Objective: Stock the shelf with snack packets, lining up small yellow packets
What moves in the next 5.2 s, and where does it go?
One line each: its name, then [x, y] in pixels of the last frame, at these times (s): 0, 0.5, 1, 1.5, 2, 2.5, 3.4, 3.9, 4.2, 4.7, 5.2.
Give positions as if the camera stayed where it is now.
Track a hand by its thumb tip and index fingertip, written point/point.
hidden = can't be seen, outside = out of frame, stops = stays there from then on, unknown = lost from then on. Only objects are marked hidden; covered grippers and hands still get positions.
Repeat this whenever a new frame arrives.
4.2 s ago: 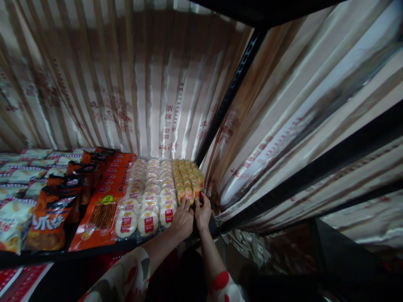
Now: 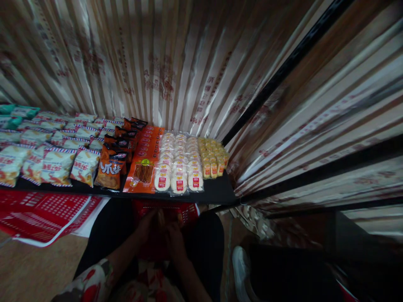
small yellow snack packet: [161, 218] [164, 219] [167, 220] [172, 221] [179, 223] [184, 217] [204, 202] [216, 197] [228, 190] [234, 171] [231, 165]
left hand: [158, 211]/[161, 214] [162, 214]/[165, 217] [161, 219]/[164, 213] [165, 226]/[168, 217] [172, 230]/[174, 225] [181, 227]/[181, 220] [203, 208]/[204, 204] [209, 201]/[215, 200] [212, 196]/[217, 190] [216, 193]/[217, 184] [216, 195]/[217, 183]
right hand: [169, 235]/[161, 233] [173, 233]/[166, 234] [176, 230]/[171, 227] [183, 224]/[178, 224] [186, 221]/[184, 219] [189, 220]/[187, 215] [206, 211]/[207, 205] [216, 203]/[219, 199] [227, 193]/[234, 189] [233, 174]/[241, 168] [230, 169]/[235, 164]

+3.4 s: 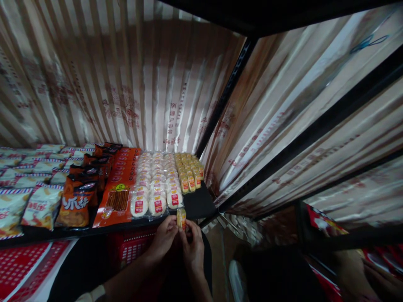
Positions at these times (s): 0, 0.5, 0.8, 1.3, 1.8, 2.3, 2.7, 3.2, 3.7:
small yellow snack packet: [181, 219] [193, 211] [205, 201] [208, 181] [205, 176] [204, 175] [203, 174] [204, 175] [204, 178]
left hand: [179, 226]/[181, 221] [186, 217]/[192, 215] [189, 211]/[194, 203] [193, 207]/[194, 197] [193, 208]/[194, 195] [195, 209]/[196, 196] [197, 208]/[197, 197] [200, 210]/[198, 200] [201, 214]/[199, 204]
right hand: [182, 229]/[184, 221] [193, 217]/[196, 212] [203, 205]/[209, 199] [207, 184]/[213, 177] [205, 179]/[209, 174] [205, 180]/[204, 178] [204, 178]/[203, 178] [205, 181]/[203, 179] [201, 190]/[198, 186]

